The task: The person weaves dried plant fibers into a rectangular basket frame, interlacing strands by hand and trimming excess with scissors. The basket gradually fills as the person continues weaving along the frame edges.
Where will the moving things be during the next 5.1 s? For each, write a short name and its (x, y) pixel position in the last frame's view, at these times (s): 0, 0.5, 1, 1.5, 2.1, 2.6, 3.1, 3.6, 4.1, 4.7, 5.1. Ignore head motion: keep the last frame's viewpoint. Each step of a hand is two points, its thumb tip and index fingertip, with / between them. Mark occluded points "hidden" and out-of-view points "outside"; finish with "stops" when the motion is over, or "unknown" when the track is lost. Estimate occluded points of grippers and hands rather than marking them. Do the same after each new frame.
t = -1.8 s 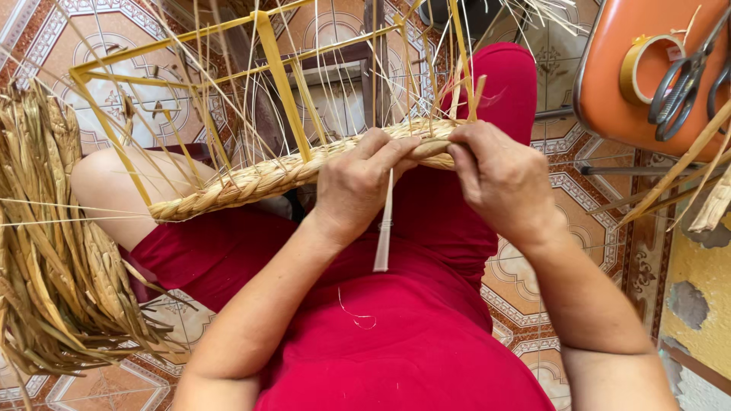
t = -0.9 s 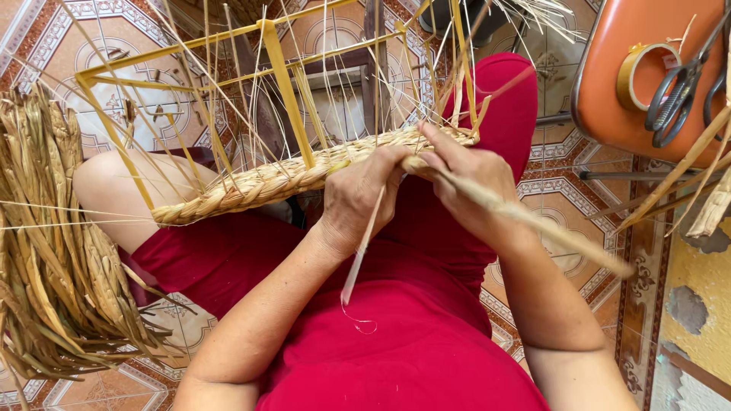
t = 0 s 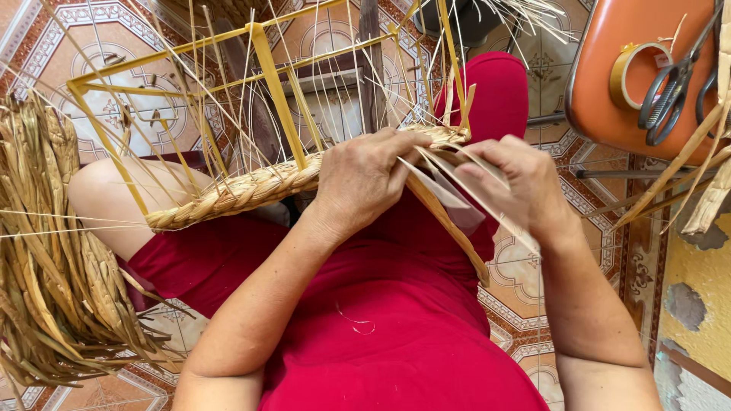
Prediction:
long golden fiber strand: (448, 223) (426, 192) (615, 146) (569, 208) (562, 155) (536, 163) (480, 166) (465, 169) (464, 167) (524, 118) (464, 56)
short pale brown fiber strand: (519, 151) (497, 155) (470, 171) (446, 185) (468, 220) (461, 217) (552, 163) (488, 99) (548, 128) (492, 150) (490, 161)
left hand: (415, 155)/(419, 142) (407, 160)/(391, 128) (425, 149)/(418, 140) (416, 150)/(414, 133) (430, 134)/(429, 127) (436, 129)/(436, 119) (452, 149)/(447, 142) (438, 134)/(436, 135) (446, 156)/(440, 134) (470, 140)/(458, 131) (460, 148)/(446, 142)
right hand: (462, 172)/(466, 149) (420, 196)/(446, 161) (444, 167)/(438, 151) (448, 149)/(454, 136) (443, 142)/(450, 123) (454, 152)/(461, 139) (494, 142)/(493, 128) (473, 139)/(474, 122) (479, 127)/(484, 130) (525, 144)/(524, 131) (455, 115)/(467, 100)

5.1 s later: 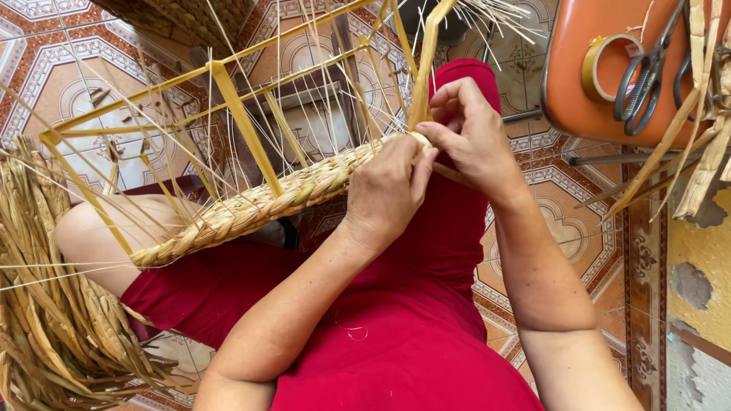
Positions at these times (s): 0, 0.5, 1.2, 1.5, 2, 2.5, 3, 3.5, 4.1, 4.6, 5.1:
yellow-framed woven basket: (243, 160) (245, 156) (241, 157) (240, 155) (243, 151) (242, 152) (248, 152) (248, 150) (246, 159) (246, 145) (247, 147)
long golden fiber strand: (426, 63) (427, 63) (414, 64) (409, 62) (404, 56) (452, 87) (476, 83) (462, 106) (530, 166) (519, 146) (473, 138)
short pale brown fiber strand: (465, 161) (464, 175) (461, 169) (443, 176) (456, 153) (460, 169) (486, 169) (470, 163) (484, 177) (477, 162) (460, 147)
left hand: (434, 152)/(420, 148) (426, 147)/(418, 119) (421, 144)/(411, 117) (425, 138)/(414, 120) (425, 118)/(424, 111) (417, 150)/(422, 113) (413, 144)/(423, 119) (415, 143)/(421, 115) (411, 145)/(427, 120) (412, 128)/(429, 112) (415, 125)/(431, 114)
right hand: (428, 120)/(438, 103) (449, 124)/(435, 101) (419, 115)/(412, 84) (455, 110)/(478, 74) (435, 94)/(428, 90) (489, 123)/(477, 111) (513, 129)/(511, 123) (501, 149)/(485, 140) (569, 161)/(574, 146) (545, 176)/(573, 134) (476, 160)/(476, 141)

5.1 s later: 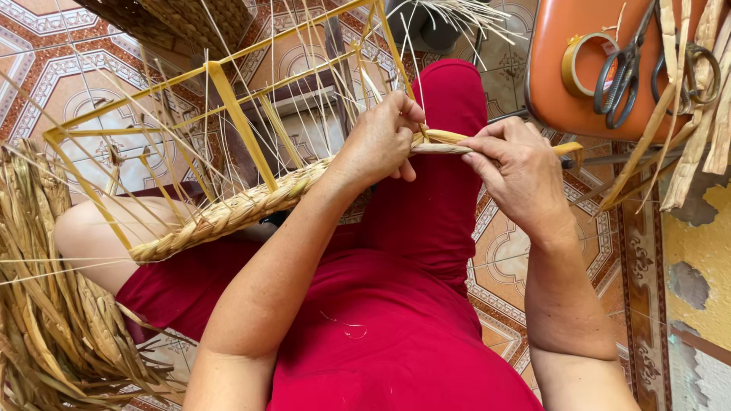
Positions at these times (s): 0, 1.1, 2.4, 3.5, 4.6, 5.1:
yellow-framed woven basket: (240, 154) (233, 157) (267, 175) (248, 186) (253, 185) (240, 195)
long golden fiber strand: (457, 139) (451, 135) (347, 313) (382, 337) (369, 389) (369, 388)
short pale brown fiber strand: (445, 148) (444, 108) (244, 245) (257, 312) (252, 260) (260, 274)
left hand: (401, 128)/(416, 118) (428, 115)/(408, 110) (214, 284)/(197, 260) (223, 295)/(204, 288) (224, 270)/(216, 264) (226, 304)/(218, 286)
right hand: (461, 160)/(460, 142) (466, 113)/(456, 101) (402, 165)/(408, 134) (320, 230)/(325, 219) (238, 328)/(213, 333) (278, 281)/(271, 265)

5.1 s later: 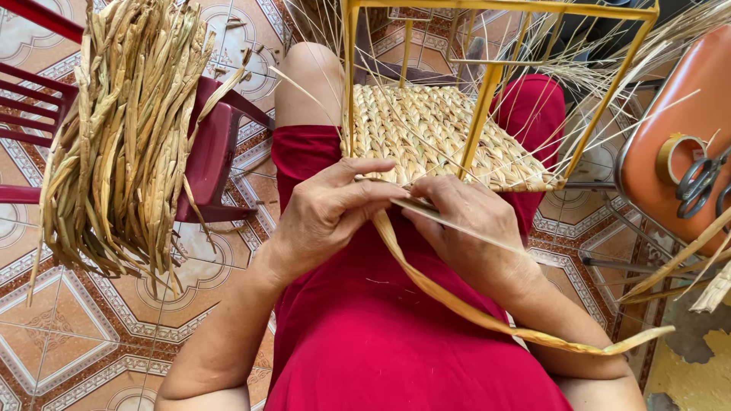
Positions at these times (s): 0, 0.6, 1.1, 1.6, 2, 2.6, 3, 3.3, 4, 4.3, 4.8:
long golden fiber strand: (491, 324) (515, 239) (485, 216) (469, 216) (452, 210) (499, 193) (445, 191) (429, 198) (428, 208) (466, 217) (430, 245)
short pale brown fiber strand: (407, 197) (422, 214) (410, 228) (410, 227) (403, 228) (408, 229) (412, 229) (412, 225) (420, 200) (424, 190) (440, 185)
left hand: (377, 203)/(391, 182) (385, 195)/(382, 176) (383, 187)/(378, 175) (378, 185)/(373, 171) (381, 182)/(377, 169) (397, 181)/(392, 175) (403, 188)/(408, 178) (395, 182)/(395, 175) (402, 210)/(406, 189) (406, 193)/(404, 180) (414, 183)/(412, 179)
right hand: (408, 213)/(421, 195) (449, 200)/(439, 173) (409, 196)/(416, 181) (470, 198)/(468, 179) (416, 214)/(414, 184) (433, 217)/(415, 207) (440, 221)/(462, 184) (455, 207)/(466, 197) (461, 222)/(454, 203) (486, 188)/(461, 173) (428, 216)/(433, 204)

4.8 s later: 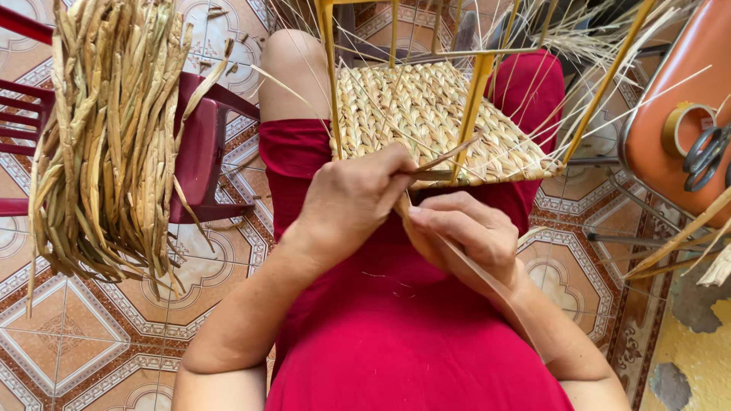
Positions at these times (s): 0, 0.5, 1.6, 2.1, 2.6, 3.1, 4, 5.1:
long golden fiber strand: (423, 240) (430, 223) (410, 220) (410, 220) (410, 220) (453, 227) hidden (502, 192)
long tan fiber strand: hidden hidden hidden (282, 205) (512, 235) (487, 215) hidden hidden
left hand: (405, 174)/(402, 170) (404, 180)/(413, 167) (153, 155)/(154, 157) (231, 248)/(242, 248) (351, 240)/(351, 224) (405, 185)/(417, 168) (403, 196)/(404, 195) (413, 186)/(413, 176)
right hand: (419, 210)/(424, 198) (432, 185)/(445, 177) (454, 227)/(448, 214) (354, 272)/(333, 218) (559, 271)/(592, 237) (514, 227)/(535, 208) (416, 190)/(428, 176) (438, 217)/(433, 194)

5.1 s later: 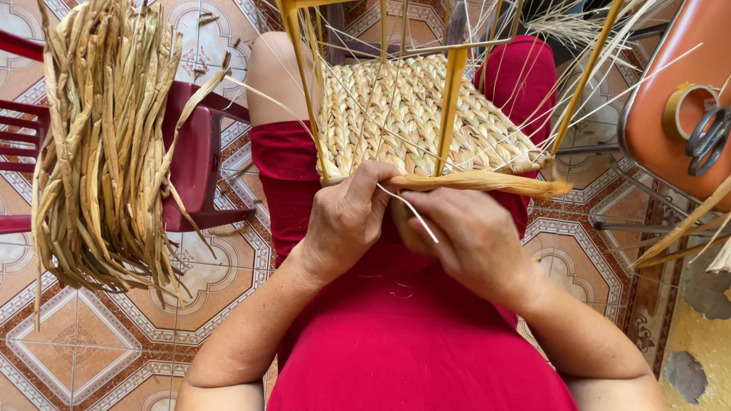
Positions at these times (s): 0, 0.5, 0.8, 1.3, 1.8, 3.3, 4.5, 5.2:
yellow-framed woven basket: (425, 105) (428, 109) (429, 108) (433, 98) (424, 106) (426, 109) (422, 106) (411, 98)
long golden fiber strand: (480, 183) (502, 203) (509, 252) (551, 237) (571, 121) (456, 196) (480, 213) (459, 195)
long tan fiber strand: hidden (443, 243) (425, 234) (438, 231) (450, 228) (586, 96) (366, 56) (438, 81)
left hand: (391, 183)/(389, 173) (397, 192)/(395, 178) (391, 194)/(394, 186) (414, 173)/(414, 169) (418, 174)/(427, 162) (429, 182)/(425, 171) (426, 191)/(426, 166) (398, 155)/(416, 124)
right hand: (418, 212)/(410, 190) (418, 189)/(443, 180) (396, 193)/(403, 169) (481, 215)/(447, 208) (464, 200)/(482, 177) (471, 193)/(467, 175) (479, 152)/(485, 141) (511, 212)/(507, 188)

